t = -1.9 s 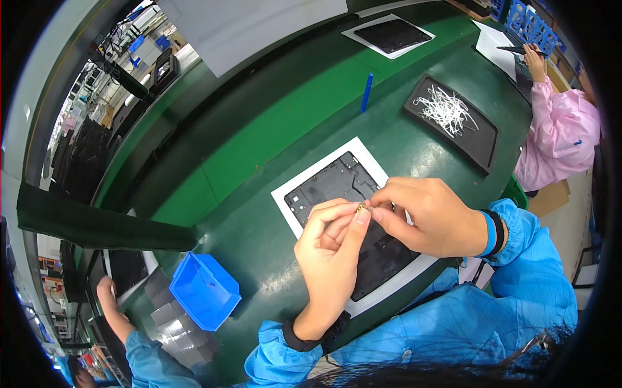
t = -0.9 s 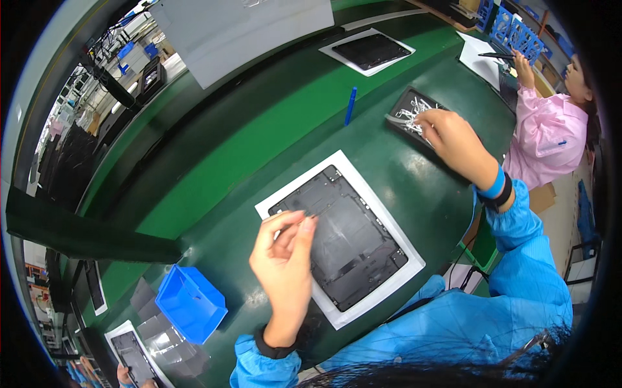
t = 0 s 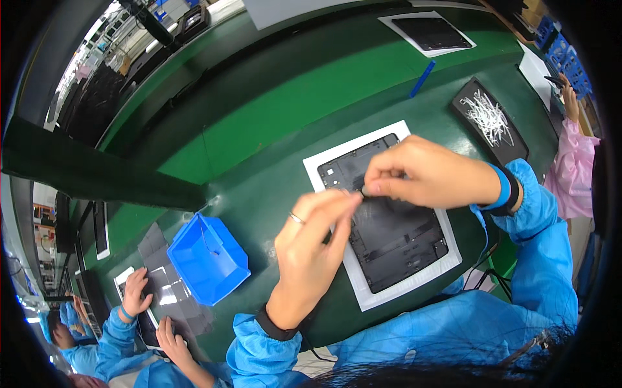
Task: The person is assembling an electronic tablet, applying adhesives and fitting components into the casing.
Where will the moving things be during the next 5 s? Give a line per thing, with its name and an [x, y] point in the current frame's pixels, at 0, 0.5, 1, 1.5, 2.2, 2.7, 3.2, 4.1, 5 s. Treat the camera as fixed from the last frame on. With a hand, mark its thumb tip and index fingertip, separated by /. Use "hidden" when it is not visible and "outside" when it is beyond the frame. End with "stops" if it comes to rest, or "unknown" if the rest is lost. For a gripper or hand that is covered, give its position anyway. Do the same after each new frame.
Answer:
thin black flex cable with gold connector: [361, 193] [349, 188] [350, 187] [355, 180] [364, 177] [369, 177] [368, 179] [370, 185] [367, 179]
left hand: [348, 213]/[352, 197] [337, 226]/[331, 197] [342, 232]/[344, 198] [342, 233]/[344, 202] [350, 222]/[353, 196] [350, 228]/[357, 197] [348, 230]/[358, 199] [340, 236]/[355, 204] [335, 245]/[325, 233]
right hand: [375, 192]/[376, 190] [363, 183]/[374, 184] [363, 185]/[371, 186] [378, 176]/[386, 174] [393, 173]/[403, 174] [398, 177]/[405, 174] [397, 178]/[406, 173] [399, 177]/[413, 171] [419, 195]/[447, 188]

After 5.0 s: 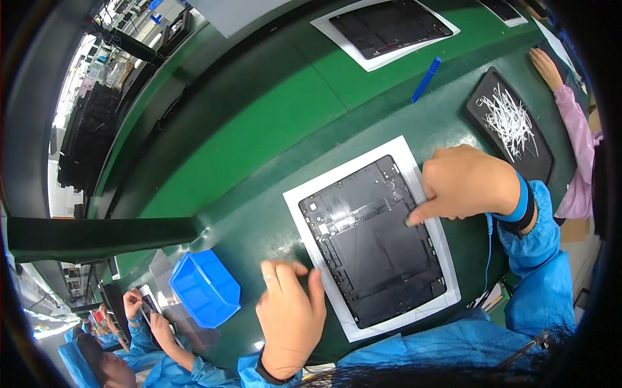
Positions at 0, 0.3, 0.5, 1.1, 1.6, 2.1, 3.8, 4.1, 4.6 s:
black tablet casing: [372, 241] [368, 241] [345, 221] [241, 113] [199, 151] stops
white foam sheet: [292, 199] [286, 189] [265, 149] [180, 123] [119, 203] stops
black tablet casing: [389, 26] [389, 26] [389, 26] [383, 25] [355, 46] [349, 207] [370, 219] stops
white foam sheet: [370, 64] [370, 64] [370, 64] [356, 67] [328, 87] [363, 302] [384, 317] stops
blue pen: [426, 80] [426, 80] [426, 80] [426, 80] [426, 80] [426, 80] [413, 115] [399, 133] [424, 187]
thin black flex cable with gold connector: [353, 219] [353, 219] [330, 182] hidden hidden hidden hidden hidden hidden
left hand: [324, 277]/[313, 265] [335, 290]/[325, 291] [312, 263]/[284, 254] [259, 144]/[240, 122] [310, 227]/[288, 190] [332, 262]/[318, 231] [361, 258]/[347, 195] stops
right hand: [420, 222]/[454, 213] [412, 224]/[443, 223] [394, 199]/[423, 203] [342, 96]/[342, 81] [353, 104]/[343, 90] [434, 194]/[437, 179] [399, 128]/[404, 125] [394, 150]/[403, 139] [414, 197]/[418, 188]

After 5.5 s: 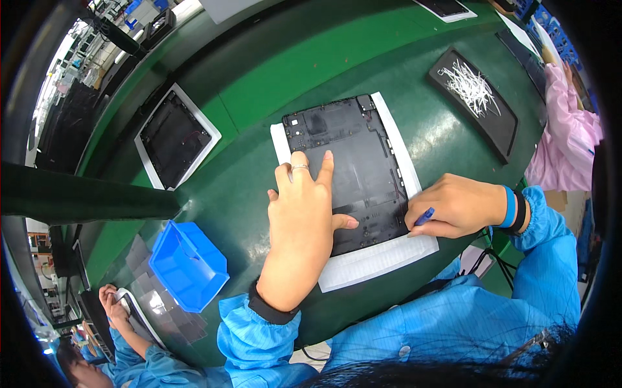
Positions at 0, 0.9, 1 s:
blue pen: [422, 219] [387, 46] [387, 46]
left hand: [345, 222]/[325, 158] [213, 235]/[206, 244] [189, 236]/[184, 244]
right hand: [415, 233]/[417, 224] [392, 73]/[404, 69] [397, 75]/[410, 73]

